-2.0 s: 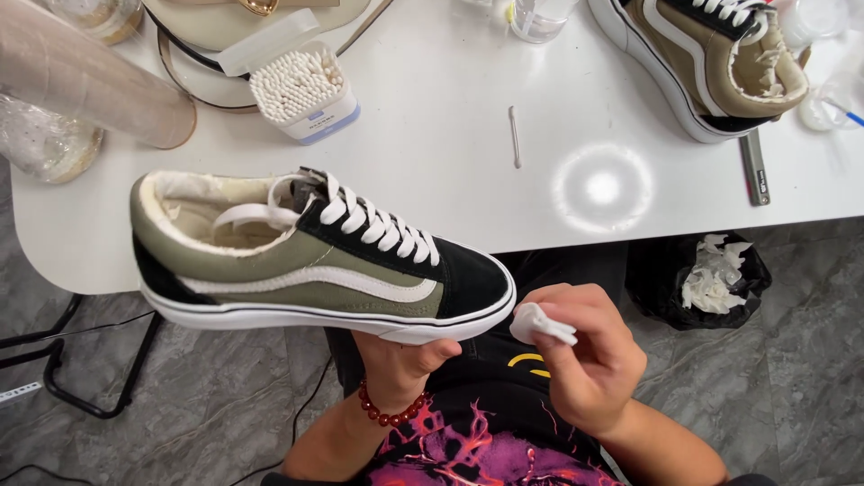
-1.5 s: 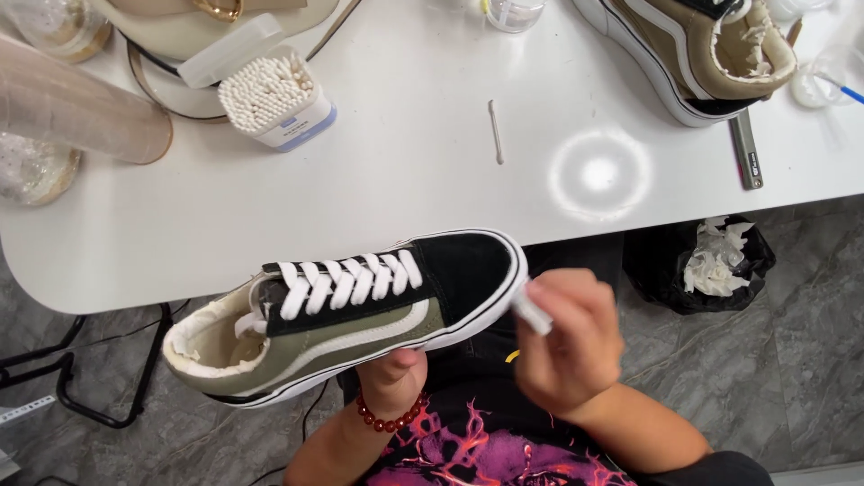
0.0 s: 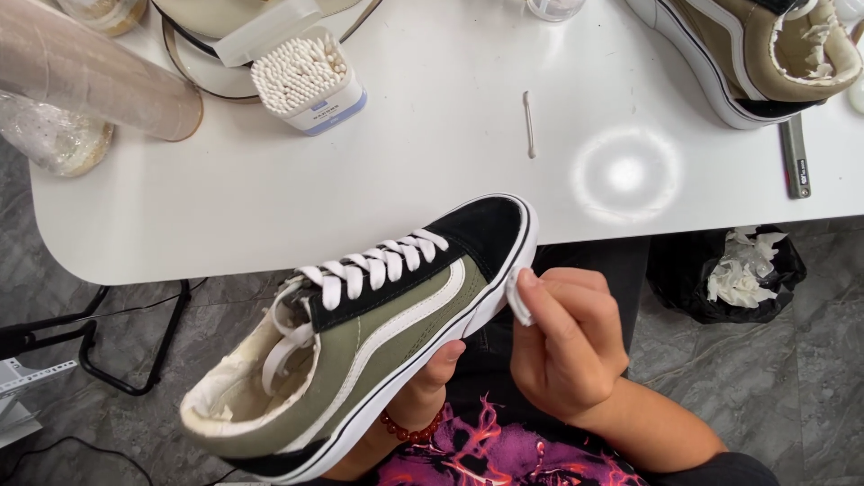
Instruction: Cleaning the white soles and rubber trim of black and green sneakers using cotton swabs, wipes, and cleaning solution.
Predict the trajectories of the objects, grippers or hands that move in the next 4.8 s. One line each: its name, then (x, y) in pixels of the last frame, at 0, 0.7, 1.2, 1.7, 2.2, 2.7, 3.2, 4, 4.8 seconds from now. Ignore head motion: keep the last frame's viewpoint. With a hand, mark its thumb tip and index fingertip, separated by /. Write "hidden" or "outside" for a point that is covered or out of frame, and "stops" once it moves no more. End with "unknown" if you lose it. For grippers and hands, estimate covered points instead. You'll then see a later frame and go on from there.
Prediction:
green and black sneaker: (367, 337) (363, 323) (360, 315) (353, 304) (352, 319) (381, 299) (361, 294) (369, 318) (396, 305)
folded white wipe: (518, 297) (464, 305) (449, 322) (500, 274) (503, 266) (468, 288) (507, 273) (494, 309) (501, 256)
left hand: (444, 346)/(407, 302) (444, 329)/(410, 276) (433, 326)/(418, 286) (417, 330)/(389, 276) (418, 333)/(390, 282) (448, 304)/(436, 273) (396, 326)/(387, 267) (436, 328)/(421, 289) (407, 426)/(375, 374)
right hand: (515, 284)/(524, 270) (497, 298)/(482, 286) (491, 292)/(476, 280) (523, 263)/(513, 250) (501, 279)/(496, 265) (489, 280)/(479, 268) (522, 264)/(520, 247) (520, 294)/(516, 280) (511, 251)/(509, 239)

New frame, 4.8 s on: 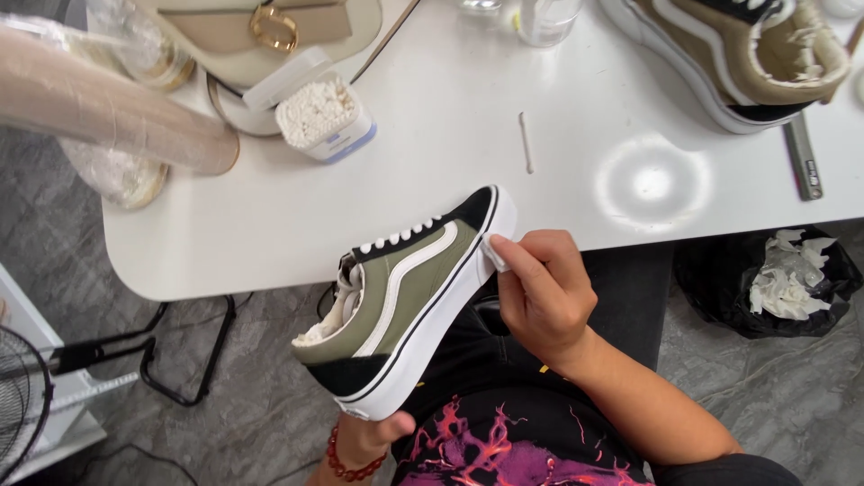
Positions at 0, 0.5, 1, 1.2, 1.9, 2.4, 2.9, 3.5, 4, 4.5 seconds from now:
green and black sneaker: (408, 302) (414, 300) (414, 299) (417, 299) (414, 304) (415, 299) (428, 293) (426, 295) (428, 297) (437, 294)
folded white wipe: (494, 252) (445, 342) (436, 354) (453, 305) (450, 307) (434, 351) (456, 326) (443, 408) (459, 395) (461, 401)
left hand: (414, 417)/(385, 365) (396, 411)/(382, 327) (406, 417)/(389, 334) (413, 420)/(394, 341) (396, 428)/(385, 343) (401, 414)/(393, 341) (422, 410)/(415, 335) (454, 371)/(347, 299) (457, 370)/(354, 297) (459, 381)/(372, 297)
right hand: (506, 249)/(498, 235) (468, 318)/(454, 301) (463, 312)/(449, 301) (470, 309)/(455, 294) (467, 301)/(451, 287) (447, 356)/(425, 339) (470, 341)/(442, 332) (461, 377)/(441, 380) (466, 375)/(446, 378) (468, 389)/(448, 387)

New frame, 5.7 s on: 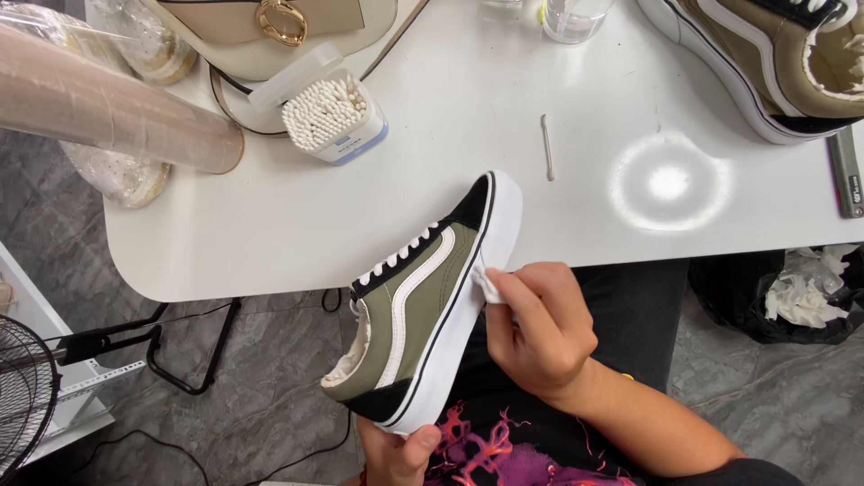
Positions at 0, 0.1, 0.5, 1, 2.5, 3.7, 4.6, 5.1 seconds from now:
green and black sneaker: (427, 304) (428, 297) (429, 304) (429, 296) (491, 302) (508, 306) (523, 316) (533, 319)
folded white wipe: (486, 283) (488, 280) (472, 331) (460, 366) (531, 418) (563, 408) (583, 422) (582, 437)
left hand: (429, 422)/(391, 347) (438, 424)/(406, 348) (445, 426)/(407, 349) (437, 419)/(424, 358) (506, 355)/(412, 293) (509, 362)/(439, 308) (554, 426)/(432, 318) (576, 415)/(463, 325)
right hand: (492, 278)/(492, 267) (493, 284)/(493, 272) (489, 310)/(486, 299) (484, 339)/(464, 327) (552, 404)/(516, 401) (553, 375)/(560, 380) (576, 398)/(586, 401) (579, 417)/(586, 426)

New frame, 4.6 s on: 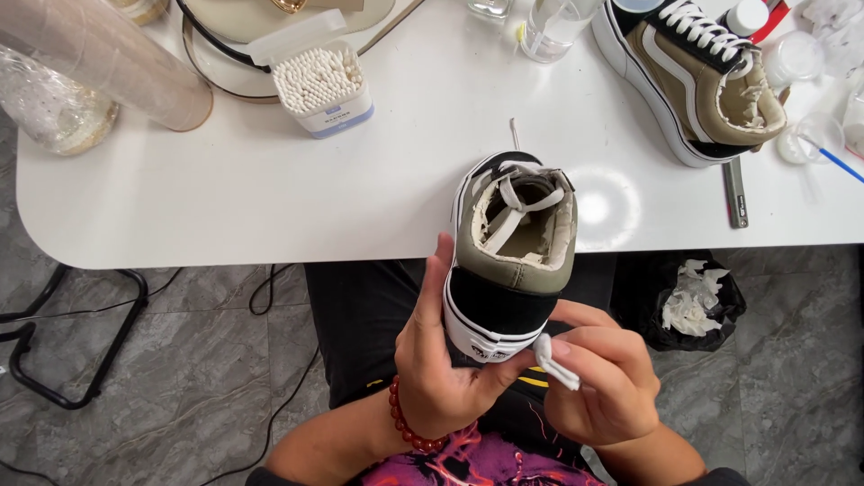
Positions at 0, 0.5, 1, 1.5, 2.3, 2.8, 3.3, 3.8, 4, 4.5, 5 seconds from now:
green and black sneaker: (510, 254) (518, 257) (515, 255) (520, 252) (509, 245) (510, 248) (508, 239) (488, 238) (487, 240) (475, 239) (455, 241)
folded white wipe: (553, 362) (557, 369) (554, 364) (553, 364) (556, 333) (554, 351) (557, 330) (539, 290) (549, 295) (534, 275) (543, 267)
left hand: (533, 359)/(423, 255) (550, 351)/(455, 260) (540, 353)/(449, 265) (540, 356)/(451, 264) (540, 351)/(438, 253) (537, 355)/(434, 263) (537, 356)/(432, 256) (503, 356)/(404, 261) (499, 358)/(403, 263) (485, 363)/(401, 274) (456, 358)/(391, 283)
right hand: (544, 345)/(559, 338) (551, 357)/(565, 352) (562, 360)/(545, 346) (567, 362)/(547, 344) (560, 339)/(557, 320) (544, 353)/(554, 333) (550, 330)/(564, 311) (533, 291)/(545, 268) (536, 299)/(548, 276) (527, 273)/(540, 254) (538, 270)/(549, 247)

